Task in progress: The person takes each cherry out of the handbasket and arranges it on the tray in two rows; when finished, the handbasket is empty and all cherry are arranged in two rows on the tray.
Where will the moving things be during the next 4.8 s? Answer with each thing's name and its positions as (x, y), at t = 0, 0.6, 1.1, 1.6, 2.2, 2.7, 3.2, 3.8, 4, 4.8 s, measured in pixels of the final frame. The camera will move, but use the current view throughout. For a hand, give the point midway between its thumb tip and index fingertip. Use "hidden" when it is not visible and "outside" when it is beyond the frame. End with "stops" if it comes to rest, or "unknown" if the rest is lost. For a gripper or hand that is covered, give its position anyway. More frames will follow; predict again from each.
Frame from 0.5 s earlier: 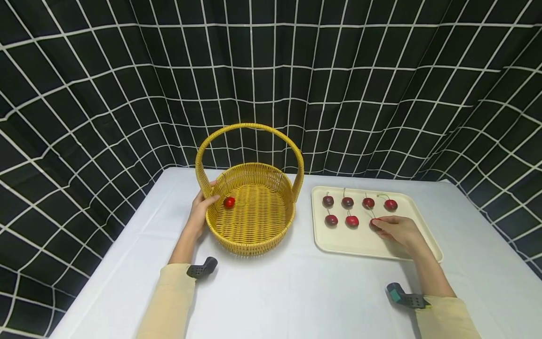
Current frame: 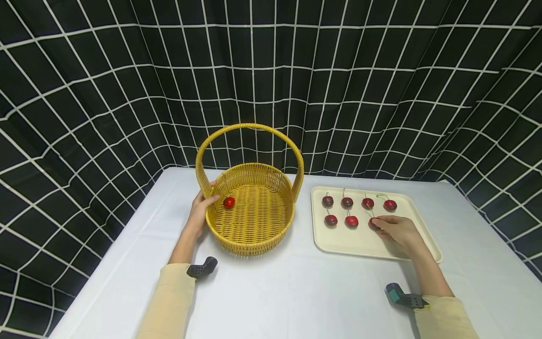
right hand: (382, 222) (382, 222) (384, 222) (384, 222) (391, 219) (399, 211) (392, 202) (374, 201) (366, 202) (337, 204)

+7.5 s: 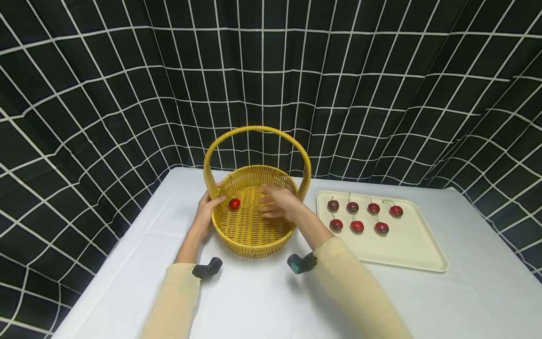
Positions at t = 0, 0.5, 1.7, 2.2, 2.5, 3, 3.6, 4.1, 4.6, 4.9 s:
red cherry: (235, 203) (235, 203) (235, 203) (235, 203) (235, 203) (235, 203) (224, 214) (223, 215) (224, 211) (228, 211)
right hand: (267, 189) (264, 190) (242, 190) (243, 197) (243, 201) (237, 201) (231, 211) (228, 215) (229, 211) (231, 209)

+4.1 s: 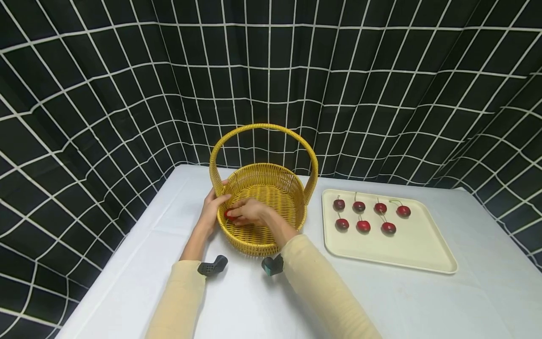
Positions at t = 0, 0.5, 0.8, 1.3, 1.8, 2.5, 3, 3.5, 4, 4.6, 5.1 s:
red cherry: (229, 215) (230, 210) (234, 210) (245, 204) (258, 195) (270, 201) (280, 208) (297, 218) (322, 227) (362, 223) (385, 223)
right hand: (233, 213) (234, 209) (236, 207) (249, 201) (261, 193) (274, 199) (284, 207) (302, 216) (327, 227) (367, 222) (392, 222)

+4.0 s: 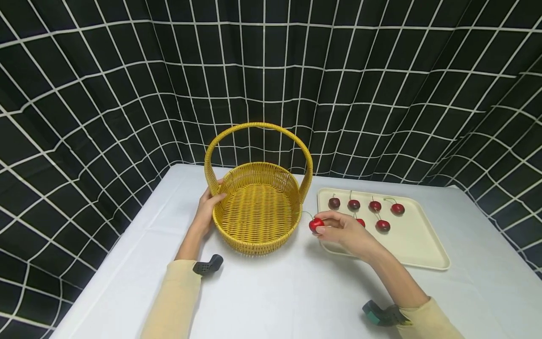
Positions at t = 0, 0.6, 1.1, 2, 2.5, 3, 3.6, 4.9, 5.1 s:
red cherry: (317, 225) (355, 221) (378, 221) (407, 226) stops
right hand: (322, 226) (362, 220) (386, 220) (412, 224) (413, 229) (415, 229) (414, 228) (424, 226) (431, 224)

